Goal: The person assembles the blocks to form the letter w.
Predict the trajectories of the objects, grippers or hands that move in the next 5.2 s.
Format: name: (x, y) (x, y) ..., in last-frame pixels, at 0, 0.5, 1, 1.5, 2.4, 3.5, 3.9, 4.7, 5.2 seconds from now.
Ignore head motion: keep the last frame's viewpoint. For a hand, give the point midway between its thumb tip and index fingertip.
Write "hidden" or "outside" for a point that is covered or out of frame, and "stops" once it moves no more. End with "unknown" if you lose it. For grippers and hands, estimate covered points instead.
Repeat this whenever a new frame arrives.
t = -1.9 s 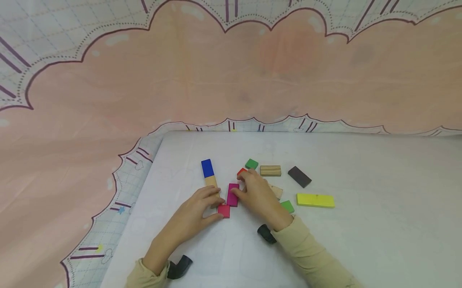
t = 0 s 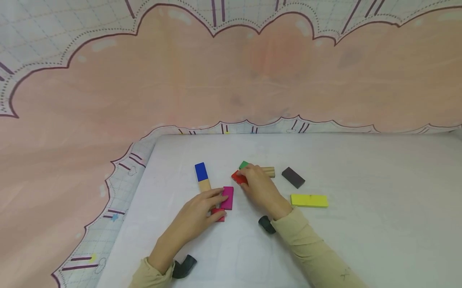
red rectangular block: (240, 178) (238, 177) (237, 177) (236, 175) (232, 177) stops
right hand: (234, 181) (233, 180) (231, 179) (229, 177) (225, 176) (221, 176) (221, 176) (222, 177) (225, 172)

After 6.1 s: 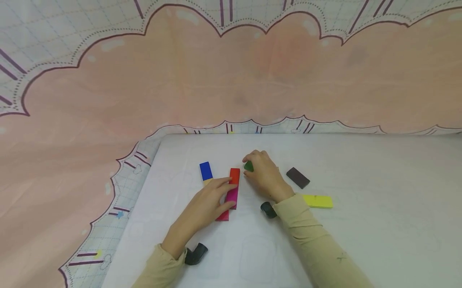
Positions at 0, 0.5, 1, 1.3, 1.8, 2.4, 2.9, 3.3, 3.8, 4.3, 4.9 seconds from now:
left hand: (231, 196) (234, 189) (234, 189) (234, 190) (234, 190) (234, 190) (234, 190) (234, 190) (234, 190) (234, 186) (235, 178)

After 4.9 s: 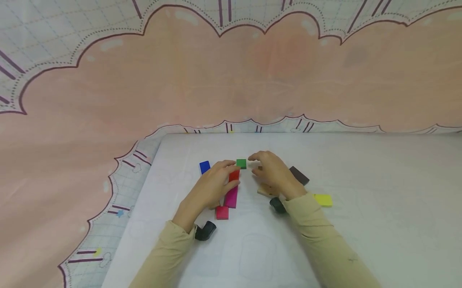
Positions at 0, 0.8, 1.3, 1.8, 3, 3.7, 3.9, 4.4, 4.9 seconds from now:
striped wooden block: (274, 169) (274, 169) (269, 171) (269, 172) (268, 171) (263, 172) (262, 173) (259, 175) (255, 179)
right hand: (246, 166) (260, 170) (262, 170) (262, 170) (262, 171) (258, 172) (257, 173) (254, 174) (250, 178)

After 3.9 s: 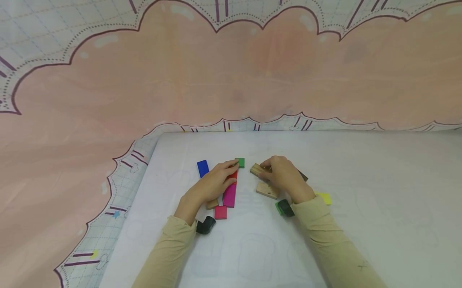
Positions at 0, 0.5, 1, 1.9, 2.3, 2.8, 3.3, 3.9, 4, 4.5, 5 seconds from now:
striped wooden block: (260, 172) (257, 173) (253, 177) (249, 176) stops
right hand: (255, 171) (252, 173) (248, 176) (243, 172) (242, 172) (242, 172) (242, 172) (244, 172) (245, 173) (251, 179) (255, 186)

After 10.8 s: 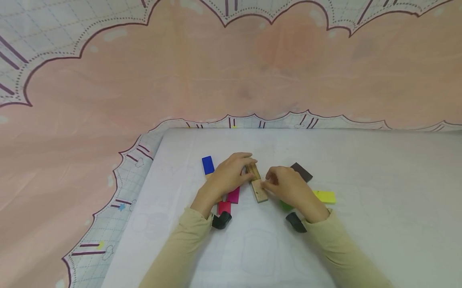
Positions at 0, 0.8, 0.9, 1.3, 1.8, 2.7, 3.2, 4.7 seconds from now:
light green square block: (287, 206) (287, 206) (287, 206) (287, 206) (286, 203) (280, 204) (274, 205) (271, 205)
left hand: (251, 170) (256, 180) (256, 181) (258, 187) (258, 191) stops
right hand: (259, 184) (269, 193) (269, 194) (273, 199) (276, 205) (271, 207) (266, 208) (264, 207)

